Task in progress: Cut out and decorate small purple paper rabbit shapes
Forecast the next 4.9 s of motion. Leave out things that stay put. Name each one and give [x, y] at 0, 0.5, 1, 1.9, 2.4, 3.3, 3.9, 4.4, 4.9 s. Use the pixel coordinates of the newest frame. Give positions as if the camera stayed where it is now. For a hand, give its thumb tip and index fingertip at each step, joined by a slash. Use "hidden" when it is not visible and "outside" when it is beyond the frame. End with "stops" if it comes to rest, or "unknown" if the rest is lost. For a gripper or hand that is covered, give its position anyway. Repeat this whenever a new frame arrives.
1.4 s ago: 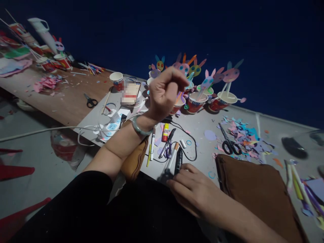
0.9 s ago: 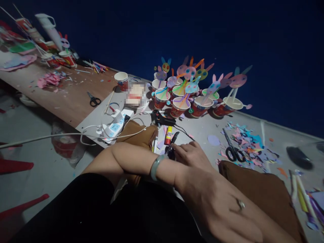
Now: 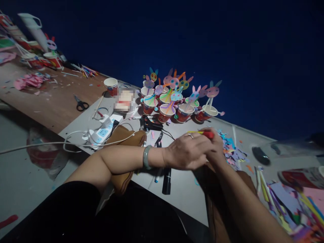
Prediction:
yellow glue stick: [200, 133] [207, 141] [190, 144] [198, 140] [204, 137] [206, 138] [204, 137] [210, 138] [212, 139]
red glue stick cap: [209, 135] [214, 143] [193, 157] [213, 137] [219, 135] [226, 138] [225, 138] [229, 139] hidden
left hand: [205, 157]/[212, 151] [196, 160]/[197, 149] [180, 143]/[187, 141] [195, 146]/[193, 135] [207, 138]/[195, 144] [206, 131]/[199, 144] [205, 133]/[198, 141] [207, 135]/[199, 143] [207, 133]/[200, 144]
right hand: [197, 134]/[197, 132] [208, 142]/[205, 134] [196, 156]/[186, 150] [204, 135]/[199, 136] [207, 131]/[209, 137] [214, 133]/[212, 135] [213, 134]/[212, 135] [216, 135]/[214, 136] unknown

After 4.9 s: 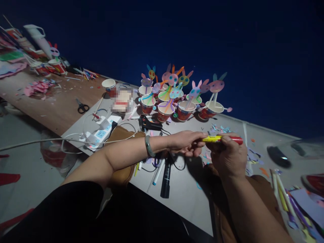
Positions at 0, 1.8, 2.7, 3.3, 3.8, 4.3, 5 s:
yellow glue stick: [212, 139] [204, 138] [203, 132] [203, 132] [204, 133] [203, 132] [205, 130]
red glue stick cap: hidden hidden [218, 147] [214, 150] [210, 151] hidden hidden
left hand: [207, 133]/[200, 144] [212, 130]/[206, 139] [212, 132]/[203, 130] [213, 132]/[203, 130] [212, 133]/[202, 130] [213, 132]/[202, 130] [200, 114]/[201, 118]

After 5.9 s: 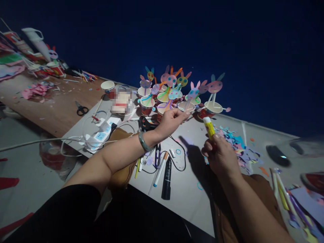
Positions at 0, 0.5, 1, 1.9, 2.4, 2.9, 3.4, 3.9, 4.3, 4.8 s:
yellow glue stick: [210, 128] [217, 144] [203, 131] [197, 135] [192, 137] [191, 137] [192, 138] [192, 137] [194, 134] [200, 137]
left hand: [190, 111]/[184, 118] [186, 144]/[183, 145] [188, 165]/[183, 149] [189, 169]/[184, 152] [188, 169]/[184, 152] [188, 170]/[183, 152] [189, 170]/[183, 152] [189, 171]/[183, 152] [190, 171]/[185, 150] [190, 169]/[185, 149]
right hand: [213, 133]/[208, 137] [220, 150]/[215, 152] [205, 131]/[202, 136] [197, 138]/[196, 134] [191, 139]/[191, 137] [191, 139]/[190, 136] [191, 138]/[191, 137] [192, 138]/[192, 136] [194, 135]/[196, 133] [199, 139]/[200, 137]

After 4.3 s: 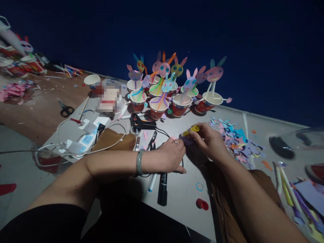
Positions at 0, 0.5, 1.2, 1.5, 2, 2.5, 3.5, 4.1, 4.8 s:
yellow glue stick: [191, 131] [197, 134] [196, 135] [203, 132] [198, 136] [197, 137] [198, 136] [190, 136] [190, 134]
right hand: [191, 131]/[192, 129] [196, 136]/[198, 134] [194, 136]/[196, 134] [202, 135]/[205, 132] [197, 137]/[200, 136] [195, 138]/[197, 137] [195, 137]/[198, 137] [189, 138]/[191, 136] [190, 135]/[192, 133]

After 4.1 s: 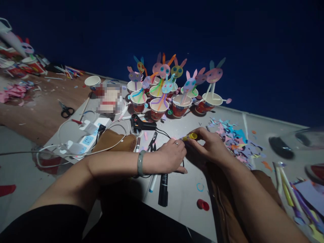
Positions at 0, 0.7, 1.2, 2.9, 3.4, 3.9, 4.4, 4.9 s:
yellow glue stick: [190, 137] [190, 134] [209, 128] [199, 128] stops
small pink paper ear: hidden hidden hidden hidden [182, 137] [185, 138] [186, 138] [189, 139]
left hand: [188, 171]/[181, 150] [188, 173]/[180, 150] [189, 172]/[180, 150] [174, 138]/[173, 138] [180, 134]/[179, 136] [182, 137]/[179, 141] [185, 138]/[183, 138] [176, 137]/[177, 139]
right hand: [189, 138]/[191, 137] [190, 135]/[192, 134] [205, 127]/[214, 127] [191, 133]/[200, 119] [197, 132]/[198, 130] [186, 138]/[188, 141] [185, 138]/[188, 141] [187, 138]/[192, 142]

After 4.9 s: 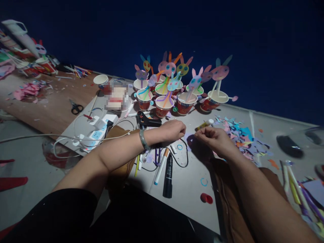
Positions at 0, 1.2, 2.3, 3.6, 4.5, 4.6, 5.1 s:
small pink paper ear: [194, 136] [189, 142] [190, 136] stops
left hand: [181, 134]/[182, 136] [181, 140]/[186, 142] [189, 166]/[186, 147] [190, 166]/[185, 148] [191, 165]/[186, 147] [193, 161]/[186, 148] [175, 135]/[177, 138]
right hand: [192, 134]/[197, 138] [191, 140]/[192, 143] [192, 134]/[193, 138] [188, 134]/[188, 136] [192, 135]/[187, 136] [194, 134]/[189, 135] [195, 136]/[193, 139]

